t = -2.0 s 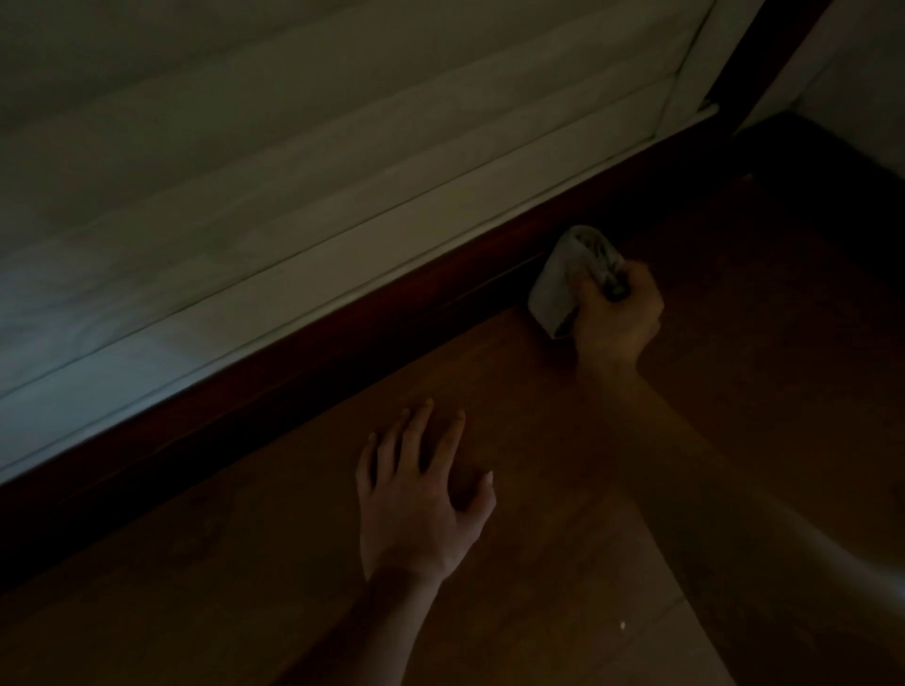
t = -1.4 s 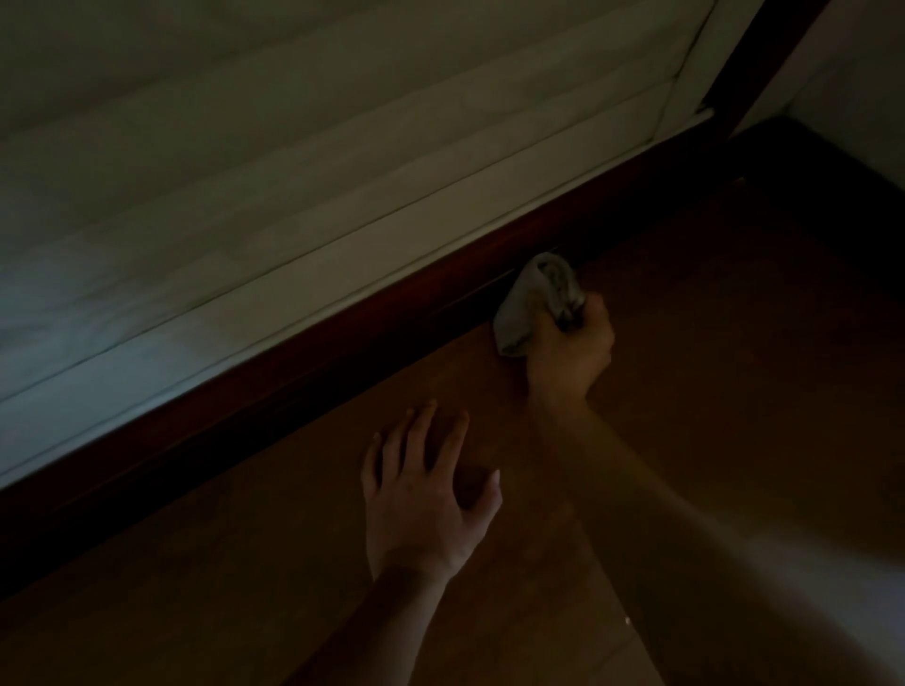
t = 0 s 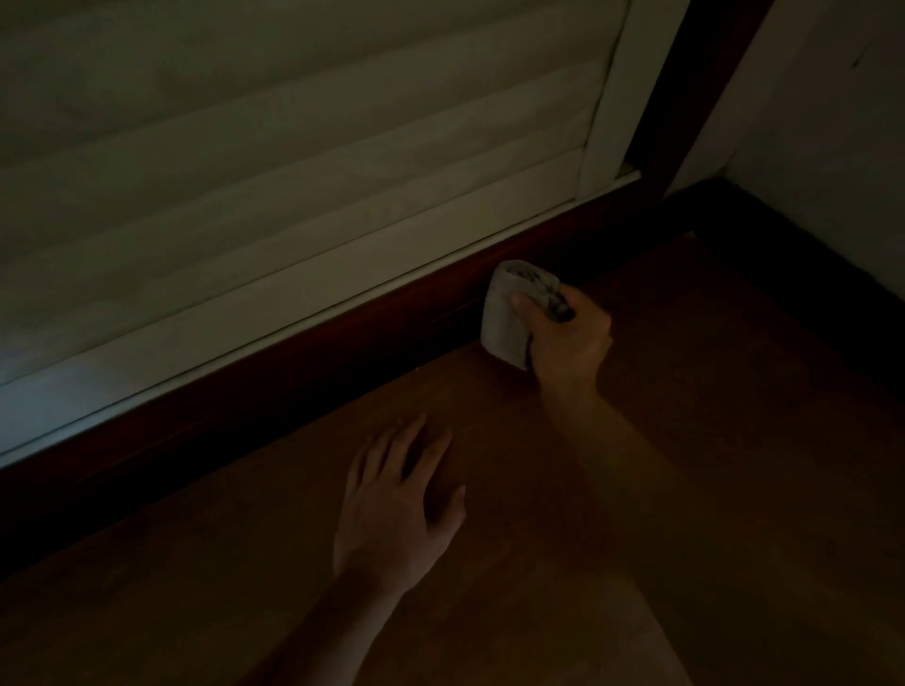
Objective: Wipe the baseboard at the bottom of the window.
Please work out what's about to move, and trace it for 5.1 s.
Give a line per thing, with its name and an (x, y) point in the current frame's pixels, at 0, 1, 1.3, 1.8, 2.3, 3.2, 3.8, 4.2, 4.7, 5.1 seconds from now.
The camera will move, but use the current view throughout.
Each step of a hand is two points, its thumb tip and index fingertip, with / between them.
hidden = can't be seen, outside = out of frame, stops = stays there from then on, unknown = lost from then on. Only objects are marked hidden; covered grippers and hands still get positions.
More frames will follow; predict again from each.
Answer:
folded gray cloth: (518, 310) (578, 289) (540, 312) (527, 314) (555, 326) (606, 277) (583, 287) (608, 272) (696, 227) (598, 281)
left hand: (462, 490)/(443, 433) (464, 491)/(446, 439) (464, 494)/(445, 438) (467, 494)/(446, 437) (517, 456)/(508, 401) (522, 457)/(510, 399) (522, 459)/(510, 401) (560, 438)/(550, 381) stops
right hand: (517, 293)/(540, 283) (583, 272)/(604, 277) (545, 307)/(558, 317) (540, 313)/(547, 322) (566, 322)/(578, 313) (615, 265)/(631, 268) (588, 274)/(597, 288) (618, 267)/(630, 264) (704, 224)/(711, 233) (597, 274)/(614, 269)

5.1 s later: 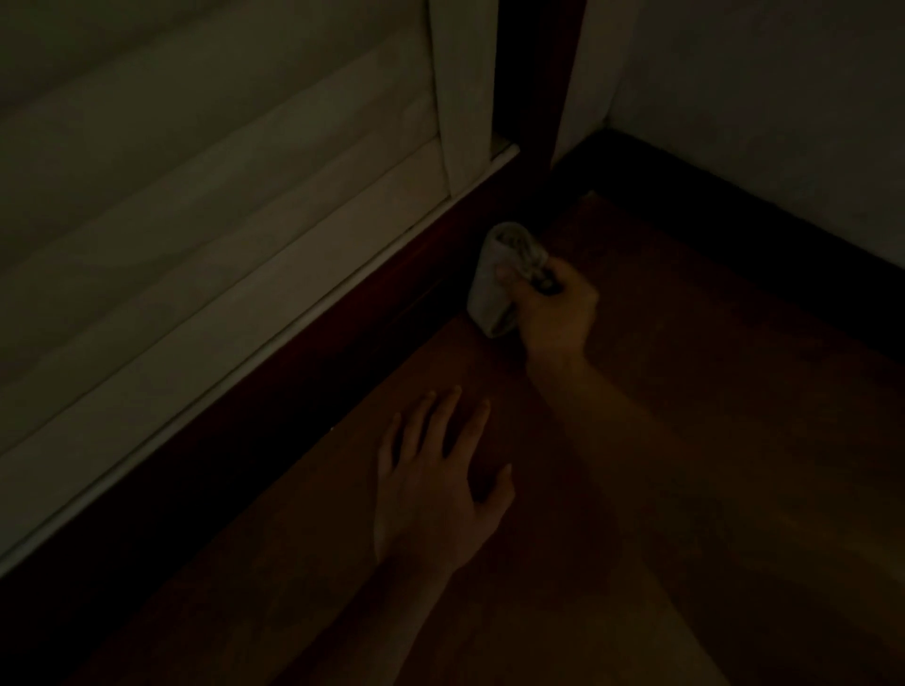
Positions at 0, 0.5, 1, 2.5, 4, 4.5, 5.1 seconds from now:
folded gray cloth: (503, 277) (480, 298) (721, 277) (719, 242) (814, 289) (735, 244) (832, 301)
left hand: (505, 469)/(480, 406) (503, 467)/(479, 408) (628, 452)/(621, 380) (632, 433)/(638, 379) (642, 432)/(641, 383) stops
right hand: (500, 270)/(517, 259) (480, 285)/(491, 283) (742, 266)/(746, 255) (734, 229)/(738, 254) (835, 288)/(841, 313) (752, 229)/(756, 261) (853, 302)/(862, 326)

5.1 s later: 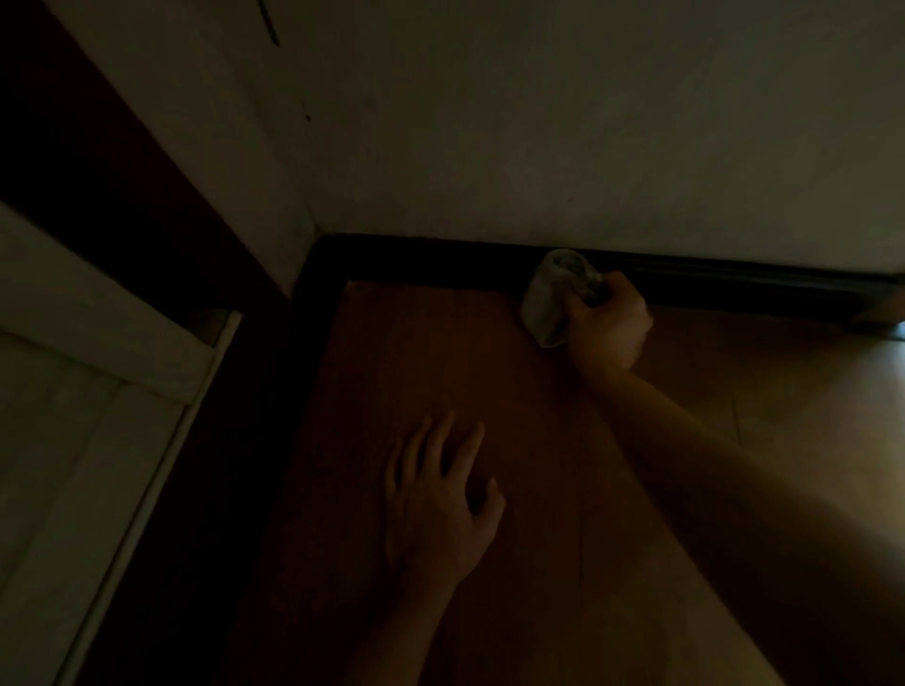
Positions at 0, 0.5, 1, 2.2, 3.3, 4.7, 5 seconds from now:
folded gray cloth: (557, 294) (562, 295) (580, 295) (692, 302) (635, 300) (718, 300) (677, 295)
left hand: (493, 482)/(475, 430) (556, 479)/(538, 424) (555, 477)/(536, 423) (555, 476)/(535, 423) (556, 479)/(536, 426) (655, 480)/(630, 419) (654, 479)/(630, 419)
right hand: (569, 288)/(584, 303) (573, 282)/(591, 299) (592, 282)/(608, 300) (712, 292)/(730, 306) (639, 297)/(645, 310) (734, 285)/(738, 295) (687, 281)/(698, 290)

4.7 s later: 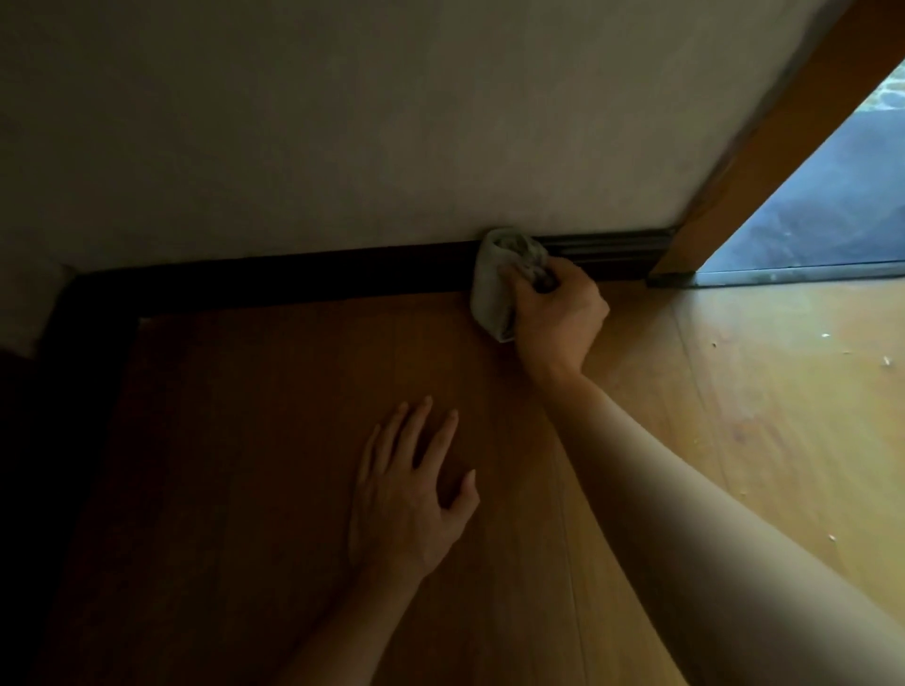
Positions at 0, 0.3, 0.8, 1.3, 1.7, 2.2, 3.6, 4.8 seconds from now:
folded gray cloth: (505, 280) (462, 283) (580, 278) (597, 285) (533, 286) (474, 290) (644, 277) (588, 280)
left hand: (467, 475)/(446, 415) (467, 474)/(446, 415) (467, 472)/(447, 415) (469, 472)/(448, 413) (468, 475)/(447, 416) (470, 473)/(451, 414) (506, 456)/(493, 403) (508, 456)/(496, 407)
right hand: (511, 264)/(525, 271) (465, 267)/(484, 274) (592, 265)/(606, 273) (604, 274)/(620, 295) (536, 277)/(546, 292) (480, 281)/(489, 290) (645, 261)/(664, 273) (587, 271)/(600, 282)

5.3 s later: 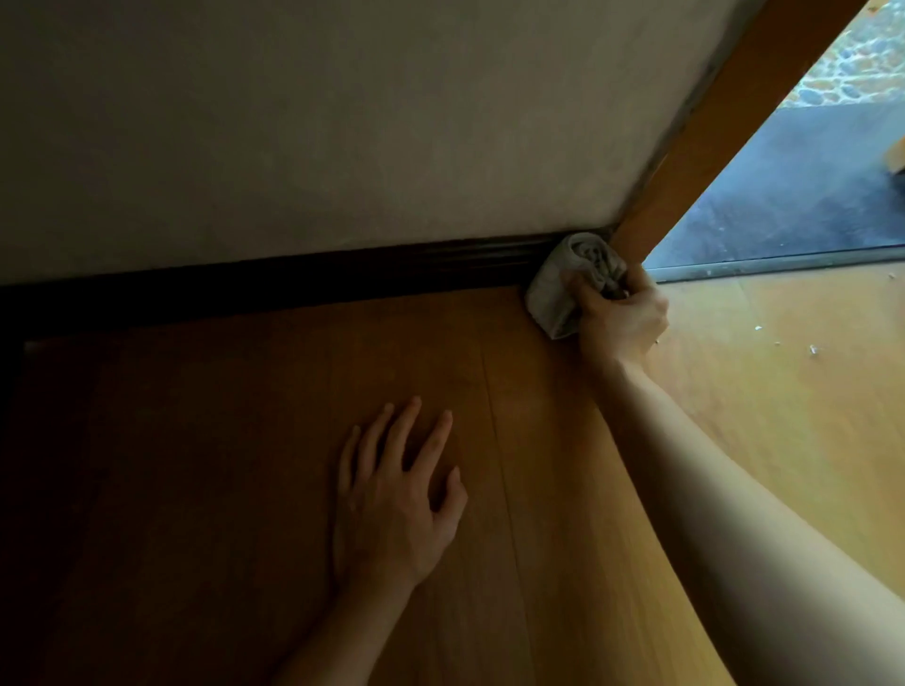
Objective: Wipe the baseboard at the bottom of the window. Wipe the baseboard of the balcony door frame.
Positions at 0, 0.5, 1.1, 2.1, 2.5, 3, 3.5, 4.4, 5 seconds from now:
folded gray cloth: (573, 283) (617, 295) hidden hidden hidden hidden hidden hidden hidden
right hand: (569, 271)/(590, 271) (614, 281)/(625, 283) unknown

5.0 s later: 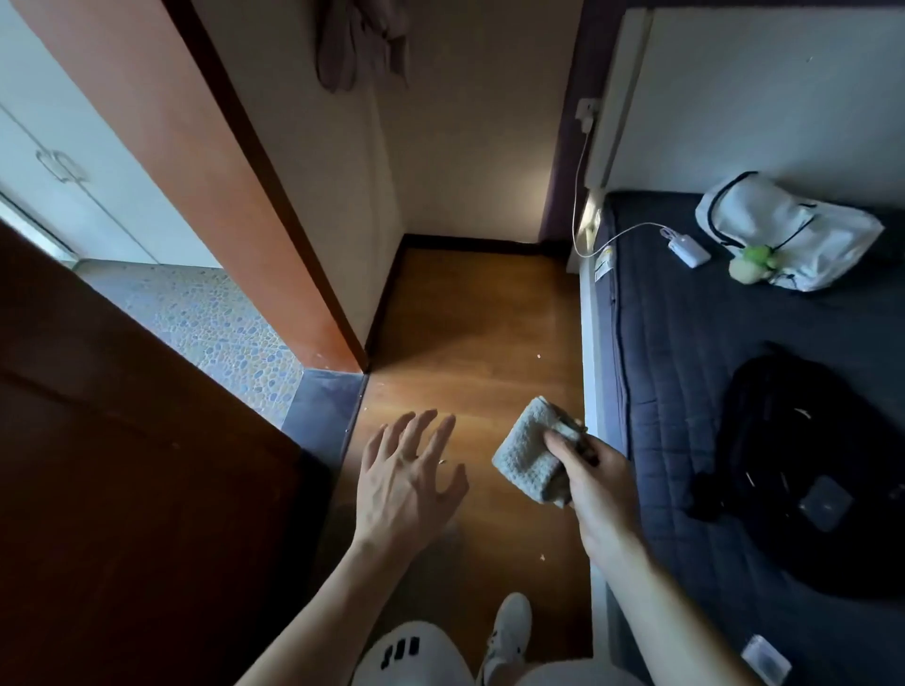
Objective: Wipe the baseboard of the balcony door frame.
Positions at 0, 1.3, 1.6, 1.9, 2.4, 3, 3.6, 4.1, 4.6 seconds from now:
folded gray cloth: (540, 450) (499, 155) (490, 121) (473, 89) (419, 112) (390, 226) (388, 334) (377, 352) (375, 351)
left hand: (460, 466)/(446, 422) (451, 170)/(444, 157) (450, 138)/(439, 129) (440, 110)/(425, 107) (410, 141)/(388, 143) (402, 247)/(385, 252) (408, 346)/(395, 351) (413, 358)/(399, 362) (413, 358)/(398, 362)
right hand: (544, 439)/(546, 439) (501, 146)/(502, 151) (492, 115)/(493, 113) (472, 84)/(473, 83) (416, 108)/(413, 106) (386, 223)/(382, 223) (385, 333)/(384, 330) (375, 351)/(375, 349) (372, 349)/(373, 347)

